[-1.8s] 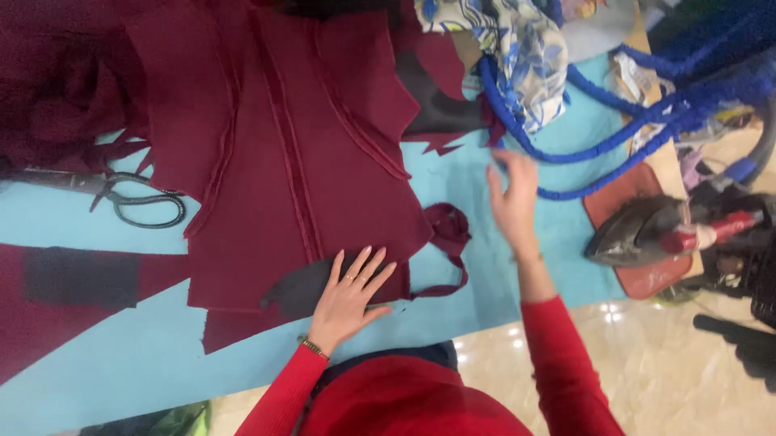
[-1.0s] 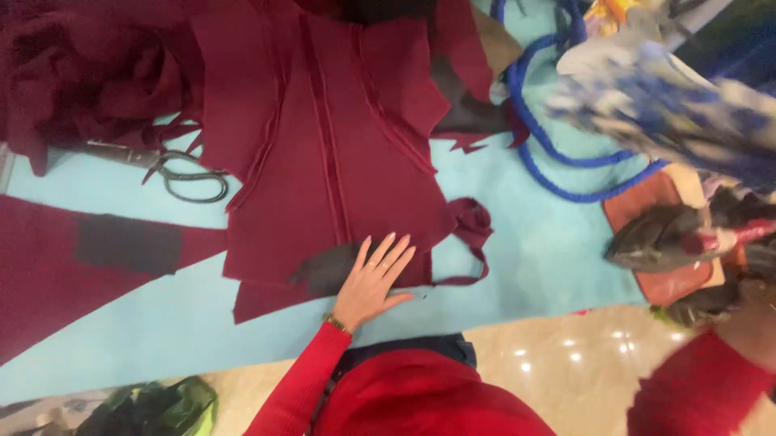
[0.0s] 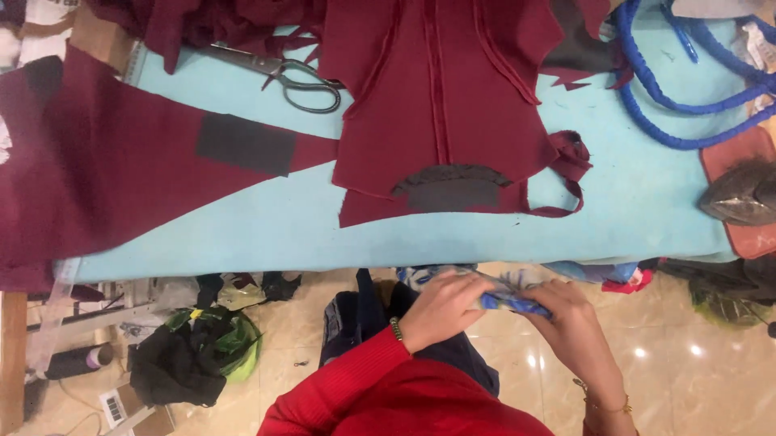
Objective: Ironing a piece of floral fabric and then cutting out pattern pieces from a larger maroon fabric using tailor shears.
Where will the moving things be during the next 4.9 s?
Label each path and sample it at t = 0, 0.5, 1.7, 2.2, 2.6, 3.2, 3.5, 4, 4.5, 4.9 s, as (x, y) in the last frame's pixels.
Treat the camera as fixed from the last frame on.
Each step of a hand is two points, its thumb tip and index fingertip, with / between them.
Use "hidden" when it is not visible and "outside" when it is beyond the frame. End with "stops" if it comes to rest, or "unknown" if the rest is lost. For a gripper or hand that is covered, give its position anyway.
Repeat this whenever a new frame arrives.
blue and white floral cloth: (500, 293) (494, 283) (482, 204) (478, 198) (480, 200) (468, 198) (457, 211) (460, 208) (464, 208) (455, 210)
steam iron with red handle and blue hoses: (746, 196) (746, 196) (746, 196) (746, 196) (746, 196) (682, 206) (514, 191) (459, 182) (459, 183) (475, 178)
left hand: (478, 299)/(489, 287) (402, 279)/(404, 267) (348, 181)/(356, 176) (359, 181)/(354, 164) (359, 182)/(351, 161) (351, 180)/(344, 162) stops
right hand: (519, 309)/(518, 299) (562, 295)/(577, 284) (605, 138)/(608, 135) (628, 167)/(652, 142) outside (681, 210)/(687, 170) (491, 196)/(492, 159) (417, 192)/(436, 170) (417, 196)/(421, 166) (436, 185)/(447, 164)

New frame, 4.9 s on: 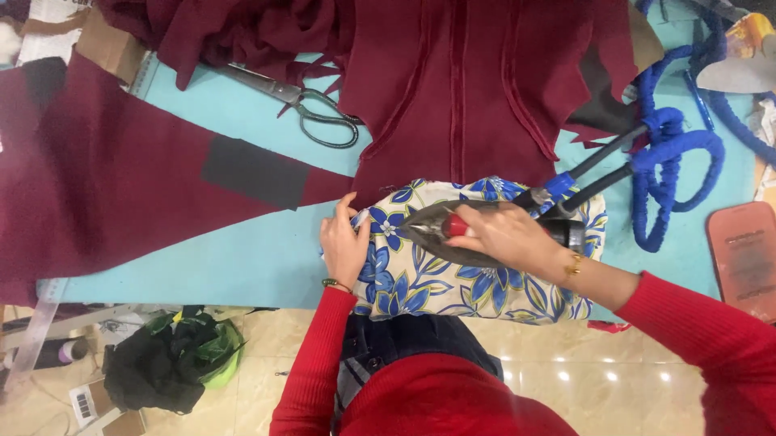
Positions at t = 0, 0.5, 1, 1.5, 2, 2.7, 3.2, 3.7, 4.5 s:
steam iron with red handle and blue hoses: (487, 234) (517, 226) (498, 229) (488, 233) (487, 236) (519, 233) (489, 236) (464, 233) (513, 226)
left hand: (366, 217)/(354, 196) (370, 215)/(367, 206) (371, 215)/(368, 209) (369, 217)/(366, 207) (368, 217)/(367, 209) (439, 286)/(446, 282) (390, 251)/(388, 233) (374, 235)/(367, 218) (376, 223)/(371, 215)
right hand: (450, 244)/(462, 221) (485, 242)/(499, 219) (453, 245)/(470, 221) (546, 262)/(521, 212) (465, 256)/(460, 209) (492, 242)/(508, 218) (465, 248)/(481, 219) (437, 256)/(458, 226) (474, 248)/(499, 225)

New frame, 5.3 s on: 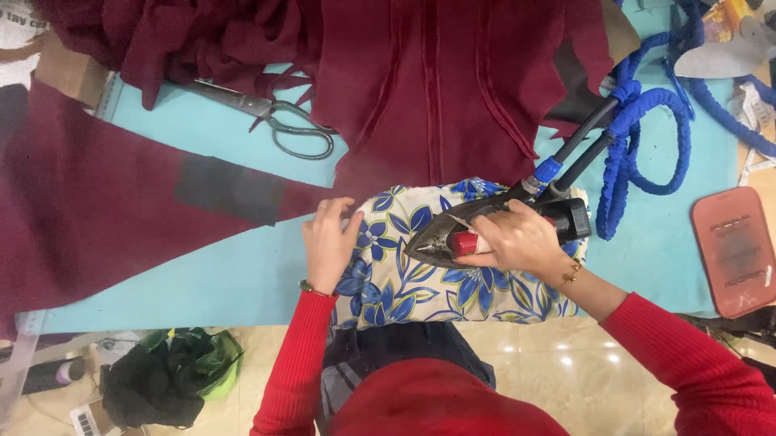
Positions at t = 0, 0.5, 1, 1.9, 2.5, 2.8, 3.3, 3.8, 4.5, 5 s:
blue and white floral cloth: (458, 272) (458, 271) (455, 271) (456, 268) (454, 252) (478, 282) (461, 305) (435, 316) (449, 315) (454, 337)
steam iron with red handle and blue hoses: (491, 234) (476, 231) (479, 232) (504, 232) (522, 279) (590, 327) (613, 339) (593, 315) (463, 245) (466, 247)
left hand: (361, 214)/(353, 204) (352, 212)/(345, 206) (356, 214)/(349, 204) (380, 207)/(373, 198) (407, 254)/(407, 252) (447, 338)/(439, 344) (436, 356)/(426, 321) (410, 344)/(412, 334) (424, 345)/(421, 341) (437, 348)/(438, 357)
right hand: (456, 258)/(483, 231) (430, 245)/(458, 224) (435, 250)/(461, 224) (456, 249)/(484, 220) (490, 289)/(485, 264) (573, 325)/(563, 322) (587, 338)/(600, 322) (555, 330)/(572, 283) (428, 252)/(454, 233) (431, 269)/(453, 231)

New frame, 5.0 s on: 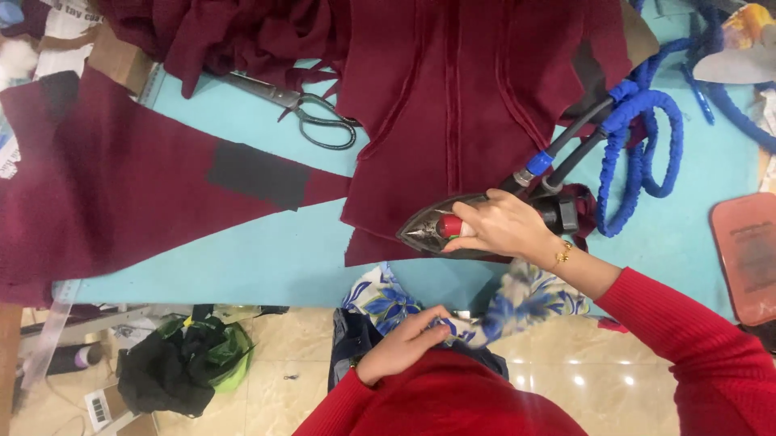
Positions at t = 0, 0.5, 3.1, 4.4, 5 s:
blue and white floral cloth: (467, 317) (426, 324) (73, 104) (146, 93) (146, 93)
steam iron with red handle and blue hoses: (483, 224) (510, 245) (756, 247) stops
seamed maroon garment panel: (451, 99) (451, 99) (451, 99) (453, 105) (518, 36)
left hand: (449, 327)/(450, 336) (422, 324)/(428, 330) outside (376, 188)/(368, 189) (374, 20)/(377, 38)
right hand: (446, 252)/(469, 216) (483, 267)/(494, 235) (411, 168)/(434, 127) (550, 193)/(558, 194) (710, 54)/(700, 74)

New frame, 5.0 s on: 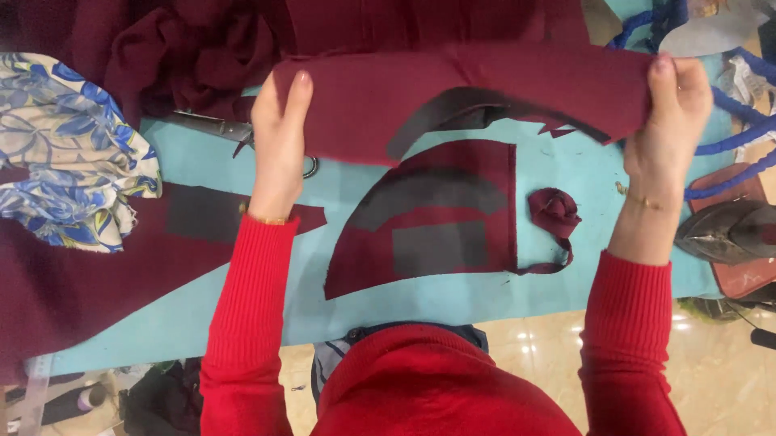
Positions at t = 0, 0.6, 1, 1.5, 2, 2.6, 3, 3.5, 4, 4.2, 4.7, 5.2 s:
seamed maroon garment panel: (461, 67) (427, 103) (427, 99) (427, 94) stops
left hand: (302, 74)/(310, 89) (337, 178)/(328, 187) (331, 169)/(324, 175) (366, 167)/(357, 148) (422, 189)/(422, 159) (404, 151)/(390, 116) (397, 143)/(387, 115) (441, 214)/(449, 178) (438, 231)/(449, 189) (429, 236)/(427, 193) (390, 255)/(376, 221) (353, 214)/(359, 213)
right hand: (663, 60)/(655, 79) (527, 169)/(533, 167) (522, 176)/(527, 171) (524, 124)/(531, 128) (523, 107)/(533, 106) (531, 90)/(545, 104) (531, 103)/(533, 103) (521, 173)/(531, 165) (526, 178)/(543, 162) (505, 180)/(519, 156) (450, 216)/(462, 181) (514, 186)/(534, 168)

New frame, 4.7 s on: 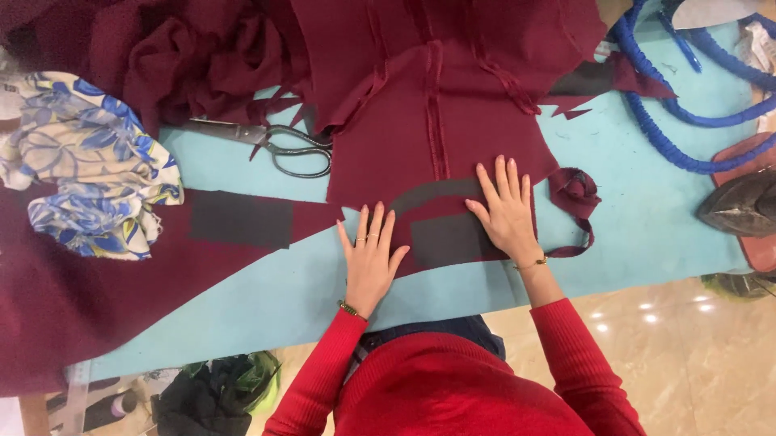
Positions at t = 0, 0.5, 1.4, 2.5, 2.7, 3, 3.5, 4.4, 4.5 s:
black-handled tailor shears: (263, 137) (263, 137) (263, 137) (263, 137) (263, 137) (263, 137) (249, 155) (611, 261) (634, 257)
left hand: (410, 244)/(394, 211) (370, 206)/(375, 205) (361, 207)/(364, 208) (447, 217)/(454, 178) (449, 217)/(453, 179) (420, 240)/(395, 215) (400, 249)/(383, 221) (420, 246)/(400, 217) (467, 251)/(452, 225)
right hand: (467, 202)/(477, 166) (530, 168)/(550, 148) (541, 164)/(556, 146) (533, 162)/(553, 140) (452, 161)/(459, 132) (330, 168)/(312, 145) (306, 183)/(282, 159) (607, 304)/(587, 282) (662, 279)/(594, 252)

